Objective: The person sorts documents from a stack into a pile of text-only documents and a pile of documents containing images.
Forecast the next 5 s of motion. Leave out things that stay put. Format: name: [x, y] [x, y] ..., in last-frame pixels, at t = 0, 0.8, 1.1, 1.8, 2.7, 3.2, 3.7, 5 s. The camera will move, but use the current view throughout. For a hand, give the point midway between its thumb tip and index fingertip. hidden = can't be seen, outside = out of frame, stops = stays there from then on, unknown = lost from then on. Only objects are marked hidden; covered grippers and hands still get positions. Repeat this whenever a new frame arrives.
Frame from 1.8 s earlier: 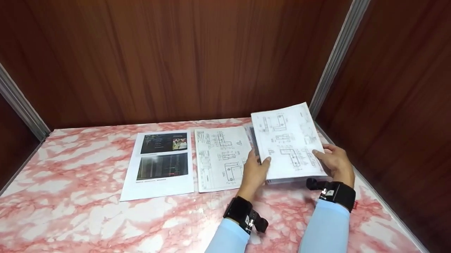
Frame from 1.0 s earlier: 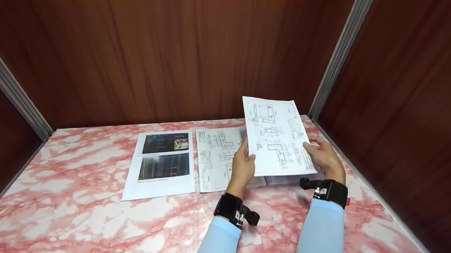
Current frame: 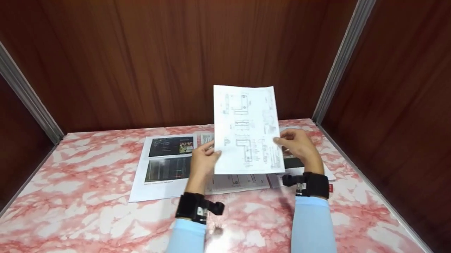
technical drawing sheet: [247, 130] [231, 153] [230, 156] [231, 161] [230, 161] [229, 162] [225, 158] [225, 158]
sheet with two photos and yellow highlight: [290, 164] [290, 164] [290, 164] [290, 164] [290, 164] [290, 164] [290, 164] [286, 153]
left hand: [223, 144] [209, 161] [209, 164] [209, 169] [207, 164] [207, 164] [208, 156] [280, 164]
right hand: [279, 137] [261, 150] [261, 154] [262, 158] [263, 157] [263, 157] [269, 150] [321, 158]

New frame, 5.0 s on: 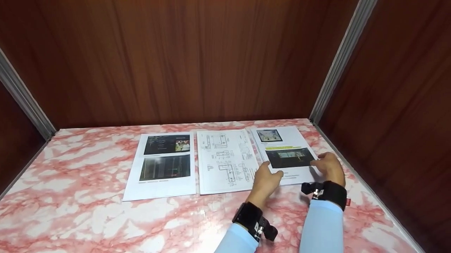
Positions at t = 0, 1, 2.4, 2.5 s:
sheet with two photos and yellow highlight: [286, 153] [288, 155] [265, 139] [255, 138]
left hand: [278, 164] [276, 161] [242, 152] [232, 151]
right hand: [319, 159] [321, 158] [291, 145] [281, 142]

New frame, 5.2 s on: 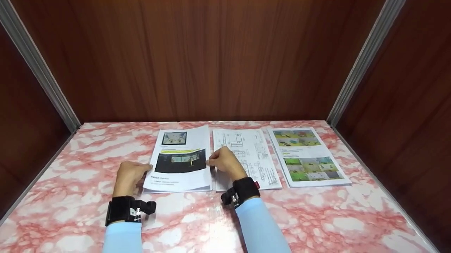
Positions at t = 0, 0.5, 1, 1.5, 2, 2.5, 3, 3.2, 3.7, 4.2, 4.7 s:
left hand: [154, 167] [153, 170] [149, 168] [148, 162] [162, 152] [252, 139] [291, 166] [293, 167] [296, 168] [292, 162] [292, 163]
right hand: [212, 160] [212, 162] [214, 162] [216, 161] [225, 150] [305, 130] unknown

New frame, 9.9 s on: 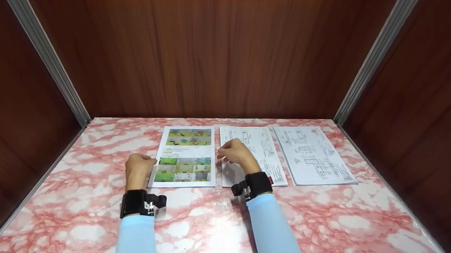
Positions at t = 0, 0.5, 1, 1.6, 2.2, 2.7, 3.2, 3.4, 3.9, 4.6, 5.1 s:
technical drawing sheet with red stamp: [311, 154] [311, 154] [311, 154] [311, 154] [311, 154] [315, 153] [317, 156] [316, 156] [315, 153] [309, 141] hidden
left hand: [158, 158] [179, 139] [274, 145] [300, 163] [302, 164] [304, 164] [305, 165] [304, 165] [299, 162] [288, 151] unknown
right hand: [223, 150] [239, 140] [332, 142] [346, 161] [350, 161] [353, 155] [354, 162] [353, 164] [352, 159] [344, 151] unknown

